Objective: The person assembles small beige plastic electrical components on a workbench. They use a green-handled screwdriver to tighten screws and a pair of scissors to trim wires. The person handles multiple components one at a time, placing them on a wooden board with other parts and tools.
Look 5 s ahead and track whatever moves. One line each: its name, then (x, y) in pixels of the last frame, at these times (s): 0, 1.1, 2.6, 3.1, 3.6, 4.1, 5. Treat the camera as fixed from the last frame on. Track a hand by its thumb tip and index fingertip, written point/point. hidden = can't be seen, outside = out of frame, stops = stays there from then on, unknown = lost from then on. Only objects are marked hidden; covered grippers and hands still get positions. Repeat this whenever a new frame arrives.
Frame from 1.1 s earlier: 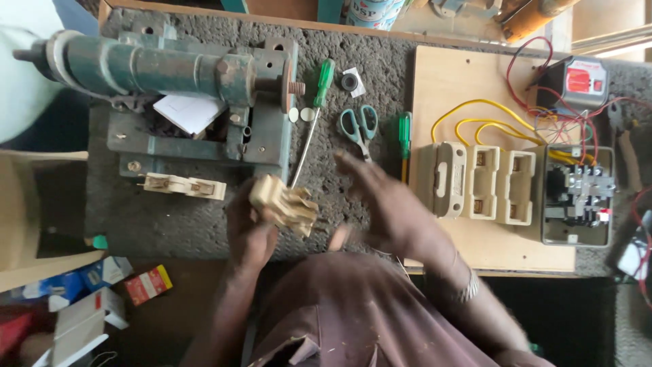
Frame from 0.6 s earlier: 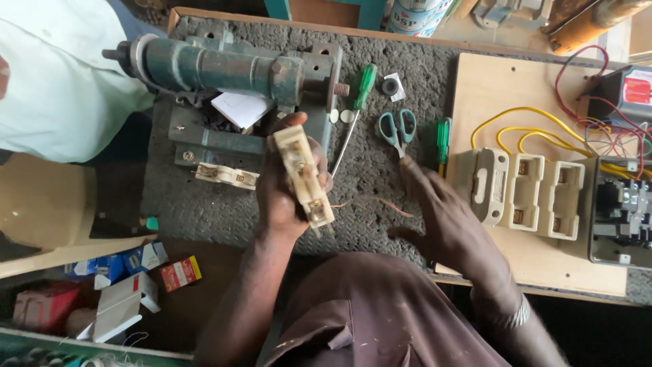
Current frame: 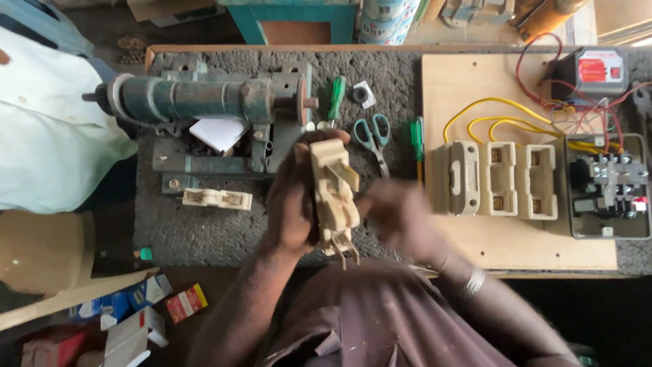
beige fuse carrier: (334, 197) (324, 192) (274, 147) (319, 175) (318, 197) (271, 258) (415, 216)
thin wire with bare copper end: (390, 250) (369, 194) (306, 244) (364, 171) (335, 181) (309, 189) (373, 172)
left hand: (289, 158)/(330, 143) (284, 136)/(327, 124) (243, 107)/(277, 84) (292, 112)/(335, 111) (304, 148)/(330, 162) (259, 210)/(288, 241) (399, 241)/(405, 203)
right hand: (386, 234)/(371, 224) (362, 212)/(360, 212) (333, 258)/(336, 257) (342, 180)/(349, 188) (407, 128)/(397, 137) (358, 136)/(349, 134) (405, 253)/(448, 186)

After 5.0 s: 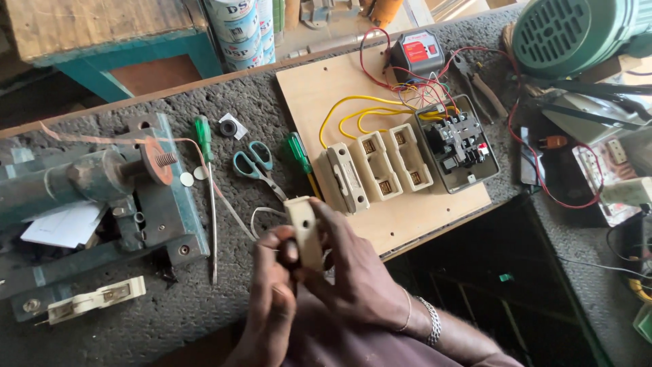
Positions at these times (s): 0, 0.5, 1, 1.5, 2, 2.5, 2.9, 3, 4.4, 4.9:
beige fuse carrier: (305, 234) (407, 155) (372, 155) (364, 149) (356, 155) (369, 173) stops
thin wire with bare copper end: (236, 216) (149, 305) (157, 296) (194, 247) (197, 226) (226, 241) (225, 300) (221, 308) outside outside
left hand: (279, 288)/(288, 228) (143, 326)/(158, 278) (168, 309)/(175, 274) (204, 253)/(216, 230) (206, 232)/(216, 214) (233, 287)/(233, 255) (221, 345)/(237, 360) (218, 345)/(236, 364) outside outside
right hand: (306, 278)/(320, 197) (402, 158)/(415, 115) (370, 156)/(375, 119) (351, 147)/(353, 116) (342, 154)/(340, 122) (264, 217)/(257, 198) (239, 276)/(223, 261) (240, 276)/(232, 287) (253, 350)/(243, 362) (152, 283)/(149, 275)

